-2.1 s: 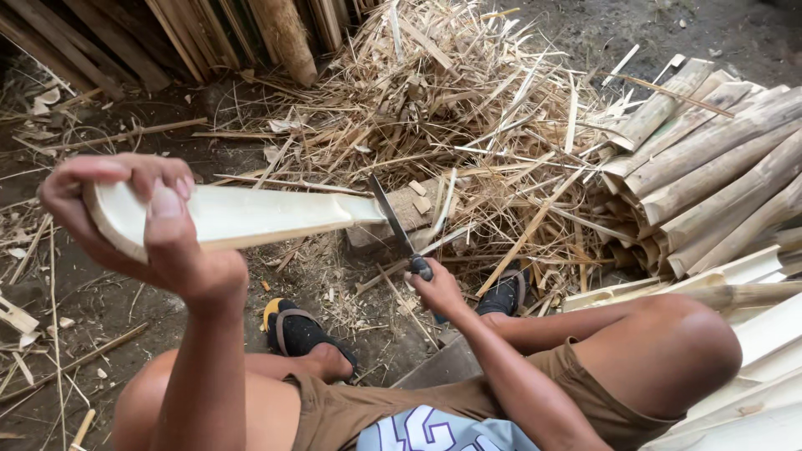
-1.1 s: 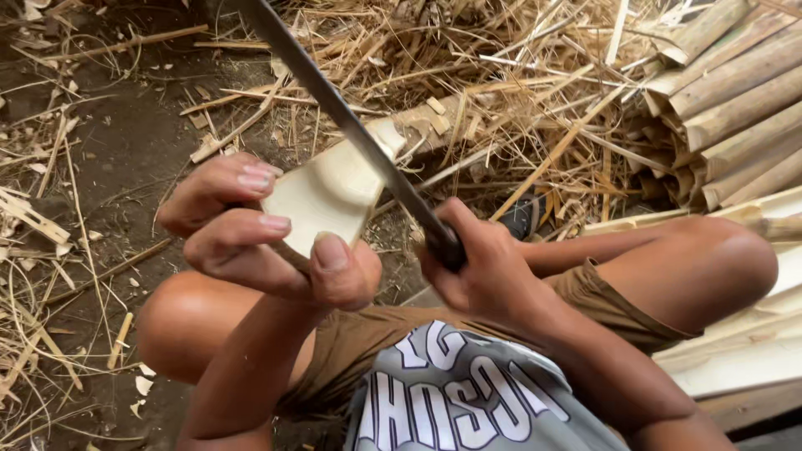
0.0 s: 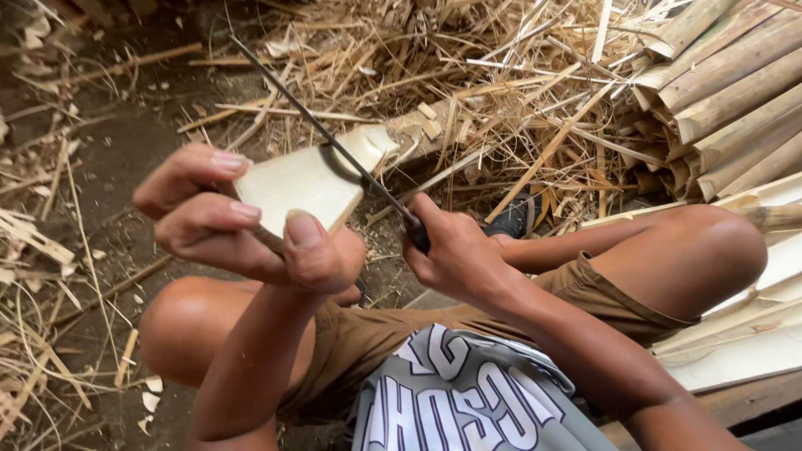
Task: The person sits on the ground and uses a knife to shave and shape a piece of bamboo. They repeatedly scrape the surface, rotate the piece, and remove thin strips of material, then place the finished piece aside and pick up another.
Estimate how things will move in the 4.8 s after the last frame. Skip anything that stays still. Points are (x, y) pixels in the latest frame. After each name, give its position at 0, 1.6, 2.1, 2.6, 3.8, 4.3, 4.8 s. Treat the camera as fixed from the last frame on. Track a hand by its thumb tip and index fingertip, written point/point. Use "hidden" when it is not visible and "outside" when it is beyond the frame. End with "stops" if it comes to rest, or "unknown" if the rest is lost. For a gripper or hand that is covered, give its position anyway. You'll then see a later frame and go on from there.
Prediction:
long dark-handled knife: (336, 144) (365, 86) (376, 111) (382, 127) (357, 136) (387, 135) (358, 132)
split bamboo piece: (313, 182) (334, 86) (353, 101) hidden (351, 175) (388, 199) (386, 199)
left hand: (285, 212)/(239, 205) (231, 33)/(161, 4) (262, 12)/outside unknown
right hand: (403, 239)/(413, 218) (394, 169)/(406, 157) (395, 171)/(403, 161) (406, 189)/(417, 167) (416, 225)/(423, 215) (435, 244)/(450, 229) (423, 233)/(436, 216)

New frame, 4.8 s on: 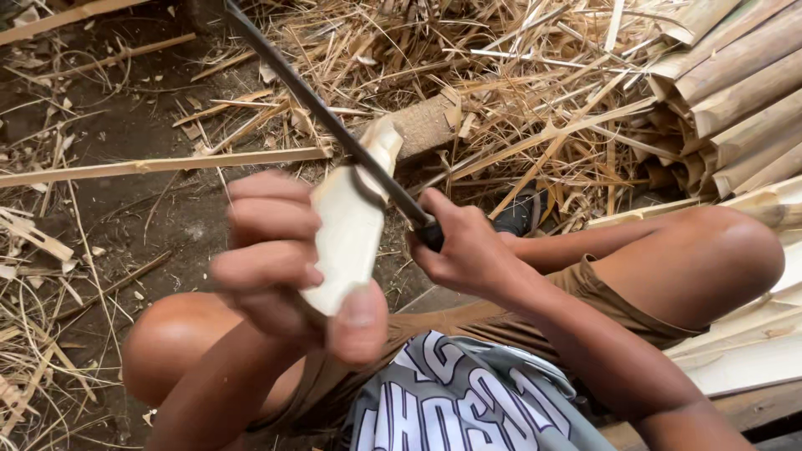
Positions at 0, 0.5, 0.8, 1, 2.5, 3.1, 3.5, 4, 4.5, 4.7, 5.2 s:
long dark-handled knife: (338, 132) (345, 128) (331, 126) (357, 170) (359, 88) (356, 80) (370, 116) (375, 143) (372, 145) (274, 139) (389, 155)
split bamboo piece: (348, 219) (332, 206) (334, 197) (340, 200) (235, 160) (223, 118) (233, 120) (230, 143) (209, 138) (216, 131) (205, 118)
left hand: (353, 286)/(301, 260) (332, 259)/(282, 243) (308, 268)/(262, 245) (296, 256)/(247, 237) (171, 169)/(103, 146) (175, 105)/(96, 71) (155, 77)/(53, 15) (110, 129)/(120, 137) (32, 143)/(73, 139) (45, 163)/(94, 153) (26, 177)/(106, 154)
right hand: (411, 237)/(425, 219) (408, 222)/(416, 206) (405, 236)/(414, 217) (398, 234)/(404, 210) (397, 187)/(404, 167) (390, 172)/(403, 164) (400, 182)/(404, 169) (398, 193)/(401, 181) (407, 197)/(410, 186) (373, 216)/(377, 199) (411, 207)/(421, 193)

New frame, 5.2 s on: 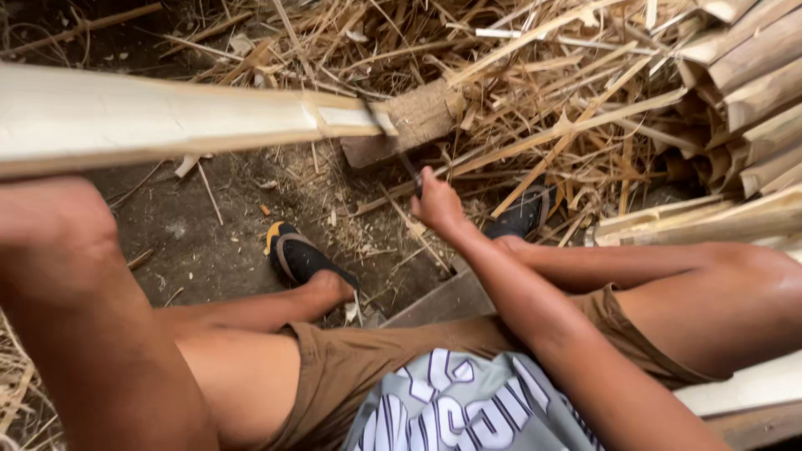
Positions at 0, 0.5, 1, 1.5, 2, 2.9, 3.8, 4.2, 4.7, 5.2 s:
long dark-handled knife: (391, 140) (411, 143) (265, 147) (257, 147) (363, 162) (250, 134) (396, 132) (262, 132) (399, 154) (277, 170)
split bamboo piece: (175, 119) (153, 133) (179, 182) (184, 183) (167, 142) (165, 161) (141, 142) (152, 136) (111, 131) (130, 111)
left hand: outside/(55, 168) outside/(85, 143) outside/(122, 178) outside/(108, 195) outside/(19, 139) outside/(6, 129) outside outside outside outside
right hand: (415, 197)/(425, 182) (424, 205)/(435, 175) (390, 266)/(368, 217) (391, 259)/(369, 215) (389, 201)/(380, 178) (356, 253)/(344, 198) (402, 156)/(404, 150) (363, 219)/(356, 183) (413, 187)/(412, 179) (359, 251)/(340, 204)

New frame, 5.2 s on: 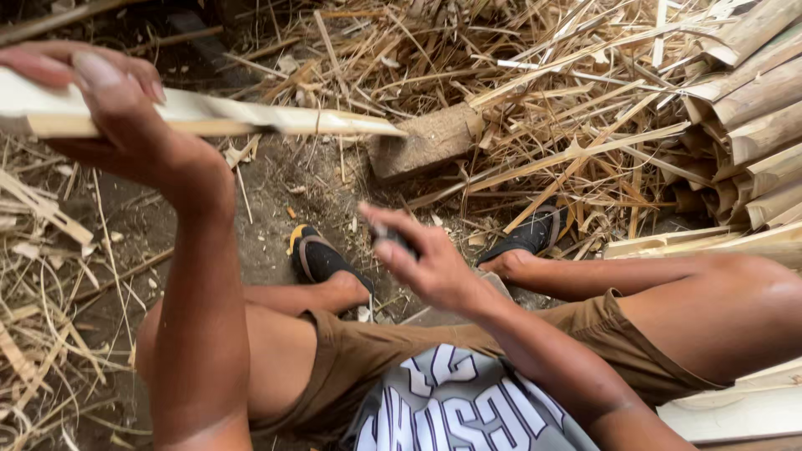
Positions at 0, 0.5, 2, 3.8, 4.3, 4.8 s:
long dark-handled knife: (320, 175) (323, 154) (341, 126) (416, 137) (406, 138) (431, 160)
split bamboo piece: (213, 115) (239, 118) (225, 86) (288, 57) (320, 67) (346, 60)
left hand: (103, 80)/(68, 58) (47, 98)/(105, 101) (202, 78)/(24, 66) outside (157, 3)/outside (285, 9)/outside
right hand: (387, 252)/(370, 211) (391, 234)/(383, 200) (401, 225)/(381, 199) (426, 172)/(426, 174) (419, 180)/(415, 184) (450, 192)/(447, 201)

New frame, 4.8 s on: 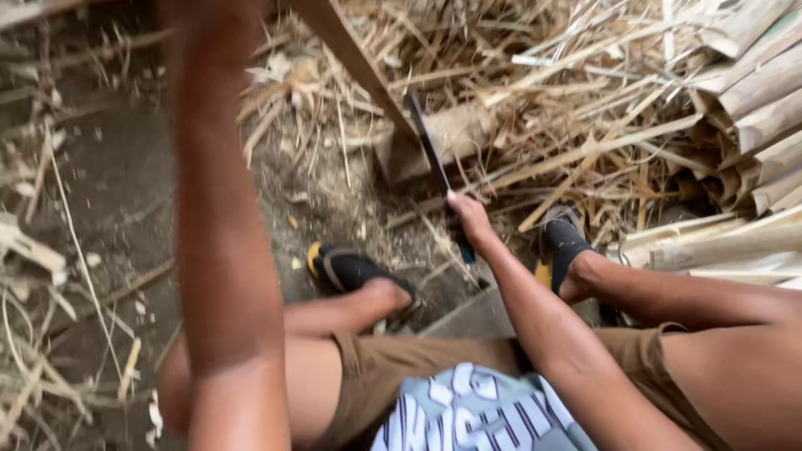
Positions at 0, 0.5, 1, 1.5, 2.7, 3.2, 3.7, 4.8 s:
long dark-handled knife: (432, 157) (424, 164) (431, 94) (397, 111) (431, 92) (417, 110) (421, 139) (447, 172)
split bamboo piece: (351, 56) (341, 90) (260, 119) (259, 132) (257, 121) (261, 119) (275, 126) (357, 189)
left hand: (286, 2)/outside (338, 52)/(340, 44) (314, 106)/(305, 97) (312, 123)/(302, 114) (338, 114)/(324, 101) (342, 112)/(329, 97) (354, 121)/(340, 105) (382, 185)/(360, 174)
right hand: (454, 189)/(450, 198) (426, 214)/(435, 207) (432, 154)/(439, 139) (412, 174)/(420, 172) (433, 153)/(444, 150) (429, 173)/(435, 167) (434, 192)/(439, 184) (444, 221)/(451, 222)

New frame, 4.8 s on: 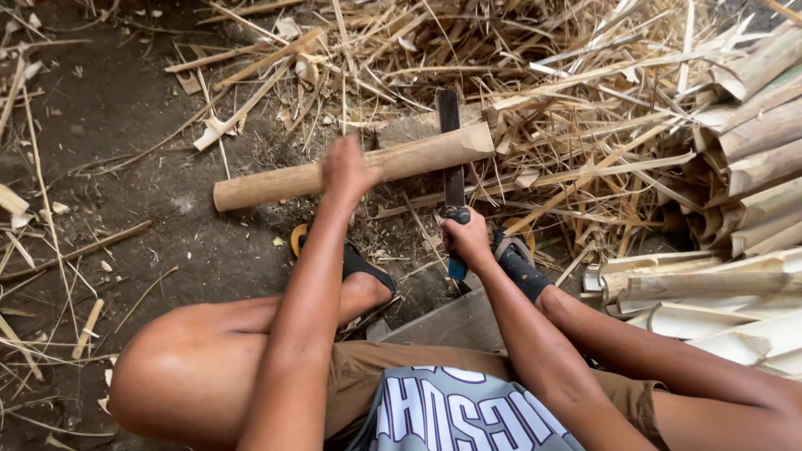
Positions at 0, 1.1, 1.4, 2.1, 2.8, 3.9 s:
long dark-handled knife: (452, 169) (414, 144) (410, 161) (327, 111) (414, 123) (429, 136)
split bamboo piece: (353, 168) (298, 147) (319, 147) (296, 139) (273, 132) (315, 129)
left hand: (381, 169)/(359, 152) (231, 94)/outside (222, 128)/(167, 52) (234, 136)/(200, 98) (155, 119)/(145, 115) (210, 142)/(182, 152)
right hand: (440, 220)/(447, 221) (429, 227)/(439, 226) (424, 226)/(433, 211) (422, 224)/(430, 207) (432, 206)/(437, 205) (426, 191)/(435, 177)

